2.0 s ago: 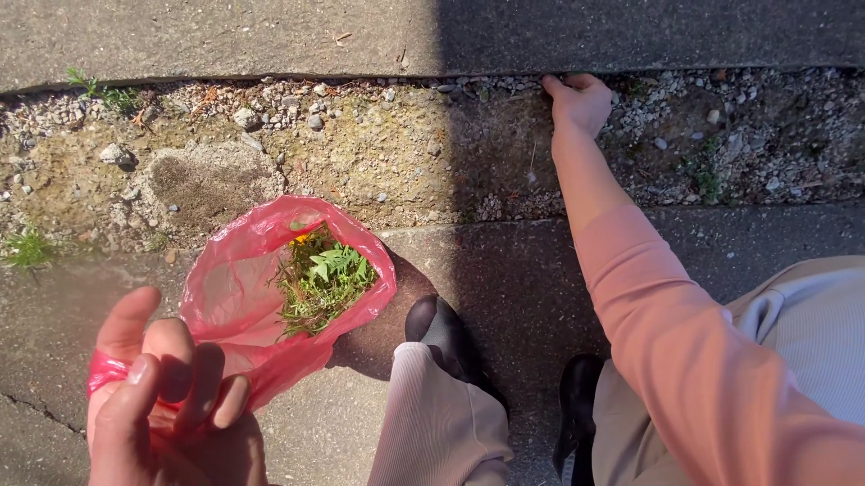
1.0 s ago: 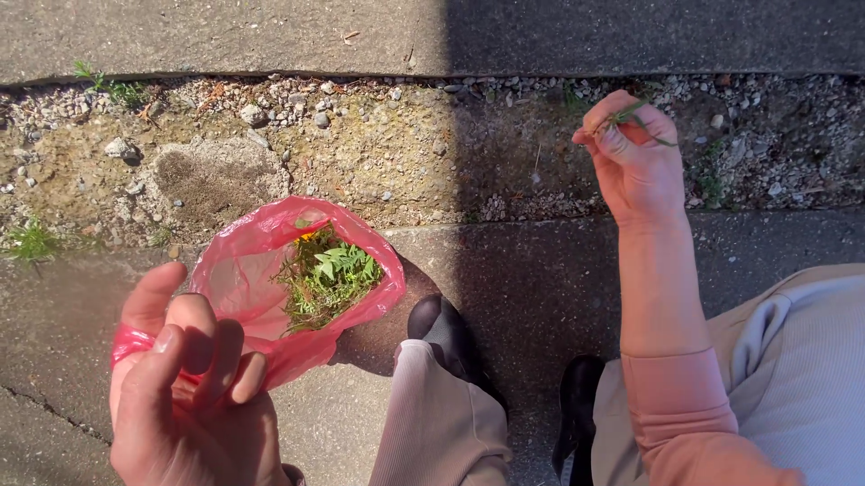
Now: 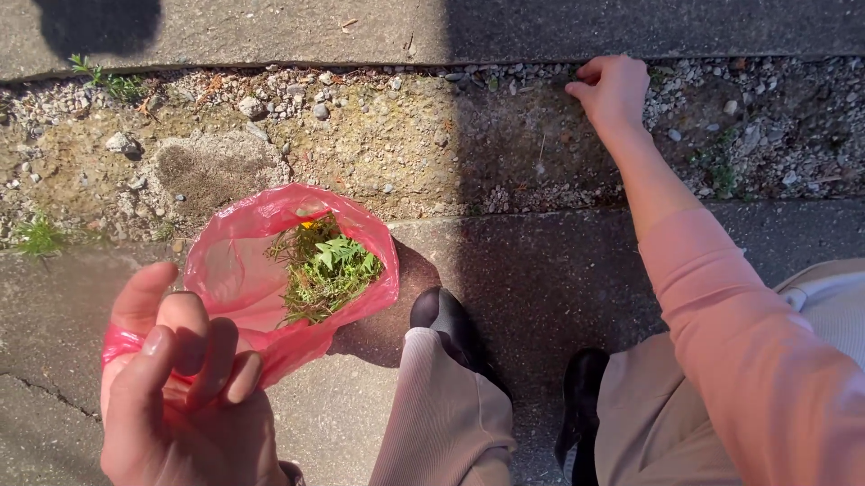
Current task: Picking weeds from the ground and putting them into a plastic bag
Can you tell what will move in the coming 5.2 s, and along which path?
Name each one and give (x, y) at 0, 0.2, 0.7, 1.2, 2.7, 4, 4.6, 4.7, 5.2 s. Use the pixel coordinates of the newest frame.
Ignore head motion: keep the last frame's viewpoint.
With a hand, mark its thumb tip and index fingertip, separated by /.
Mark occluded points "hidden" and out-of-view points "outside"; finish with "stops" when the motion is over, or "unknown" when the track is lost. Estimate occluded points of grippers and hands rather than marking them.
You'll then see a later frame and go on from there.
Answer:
pink plastic bag: (281, 286) (283, 287) (270, 288) (284, 257) (595, 221) (609, 280) (598, 278) (591, 276) (595, 264)
small leafy green weed: (722, 173) (722, 173) (722, 173) (722, 173) (722, 173) (743, 178) (706, 154) stops
left hand: (162, 341)/(166, 275) (165, 337)/(168, 272) (149, 338)/(153, 274) (190, 346)/(194, 264) (522, 260)/(533, 207) (558, 324)/(566, 298) (545, 322)/(552, 298) (541, 319)/(546, 294) (554, 306)/(557, 282)
right hand: (572, 81)/(579, 78) (580, 78)/(582, 81) (597, 69)/(596, 70) (341, 236)/(334, 231) (709, 182)/(721, 178) (748, 191)/(761, 209) (700, 179)/(715, 189) (705, 183)/(717, 190) (704, 170)/(722, 189)

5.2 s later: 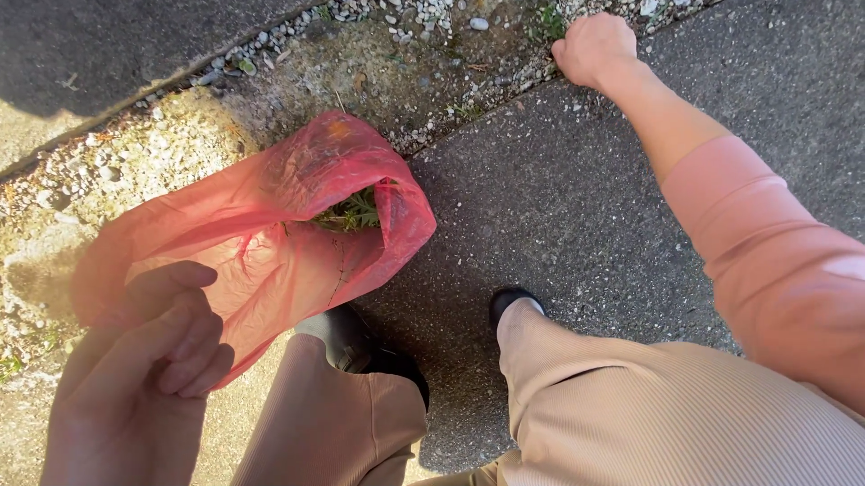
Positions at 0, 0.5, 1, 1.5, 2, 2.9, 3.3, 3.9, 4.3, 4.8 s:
pink plastic bag: (273, 236) (278, 231) (271, 267) (279, 241) (280, 248) (279, 256) (277, 260) (275, 261) (278, 257) (285, 260)
small leafy green weed: (549, 24) (434, 48) hidden hidden hidden hidden hidden hidden hidden hidden
left hand: (186, 313)/(213, 279) (183, 345)/(217, 269) (108, 394)/(161, 294) (164, 363)/(207, 281) (171, 365)/(212, 287) (178, 361)/(217, 293) (178, 365)/(217, 300) (179, 372)/(216, 305) (186, 367)/(223, 304) (195, 360)/(235, 298)
right hand: (555, 42)/(589, 53) (423, 119)/(456, 164) (479, 73)/(463, 63) (544, 80)/(543, 58) (563, 51)/(565, 49) (577, 59)/(583, 51) (592, 31)/(591, 23) (570, 60)/(594, 58) (579, 34)/(579, 42) (565, 73)/(585, 63)

